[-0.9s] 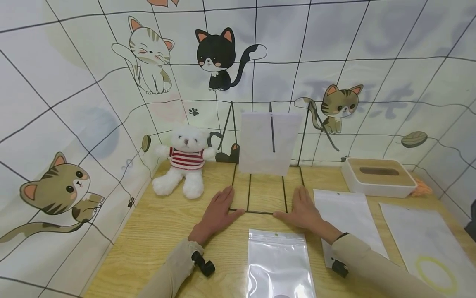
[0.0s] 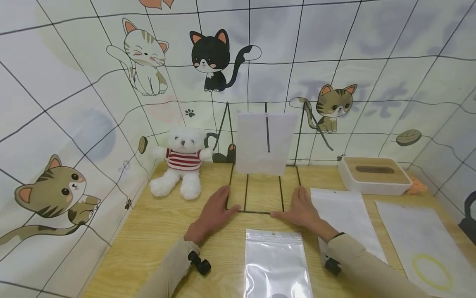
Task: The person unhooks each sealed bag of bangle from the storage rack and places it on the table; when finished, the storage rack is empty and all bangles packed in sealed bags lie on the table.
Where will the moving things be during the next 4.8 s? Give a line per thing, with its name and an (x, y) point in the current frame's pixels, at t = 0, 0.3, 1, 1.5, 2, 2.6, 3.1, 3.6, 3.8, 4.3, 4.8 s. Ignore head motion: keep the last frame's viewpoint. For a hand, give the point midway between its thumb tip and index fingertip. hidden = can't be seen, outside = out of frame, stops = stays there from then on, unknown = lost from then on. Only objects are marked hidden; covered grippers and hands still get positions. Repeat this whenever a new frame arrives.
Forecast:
sealed plastic bag with a pale white bangle: (264, 144) (264, 144) (264, 145) (266, 144) (265, 144) (261, 153) (260, 159) (260, 164) (260, 169) (259, 181) (247, 194)
left hand: (238, 194) (237, 170) (244, 129) (246, 121) (249, 123) (248, 127) (247, 130) (246, 136) (247, 139) (244, 147) (231, 161)

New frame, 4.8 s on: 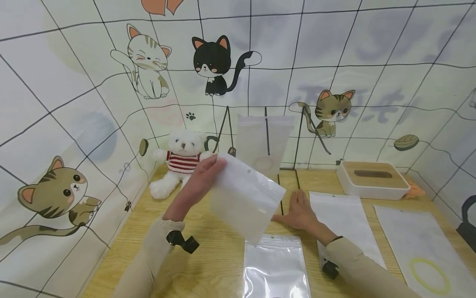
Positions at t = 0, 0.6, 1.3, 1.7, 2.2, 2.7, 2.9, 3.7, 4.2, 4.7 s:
sealed plastic bag with a pale white bangle: (246, 197) (212, 200) hidden (171, 193) (164, 216) (162, 229) (161, 233) (163, 235) (156, 233) (156, 233)
left hand: (231, 164) (194, 170) (152, 177) (138, 181) (144, 186) unknown

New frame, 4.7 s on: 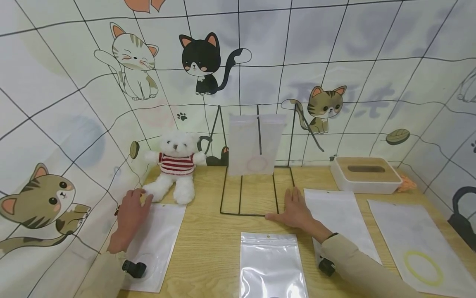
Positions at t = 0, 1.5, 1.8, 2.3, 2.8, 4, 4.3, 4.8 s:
sealed plastic bag with a pinkish bangle: (256, 145) (256, 145) (256, 145) (256, 146) (254, 154) (250, 184) (248, 190) (233, 207)
left hand: (150, 195) (237, 129) (241, 122) (244, 125) (241, 132) (237, 153) (237, 158) (215, 175)

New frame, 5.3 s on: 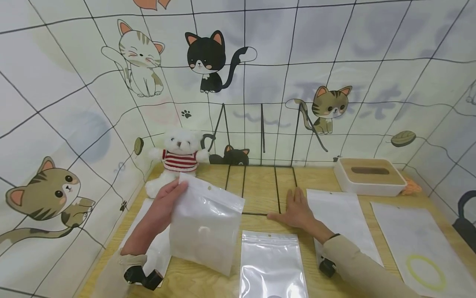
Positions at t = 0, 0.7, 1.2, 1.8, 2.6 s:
sealed plastic bag with a pinkish bangle: (207, 224) (202, 228) (202, 242) (203, 252) (207, 260)
left hand: (194, 185) (191, 188) (196, 201) (198, 216) (194, 229)

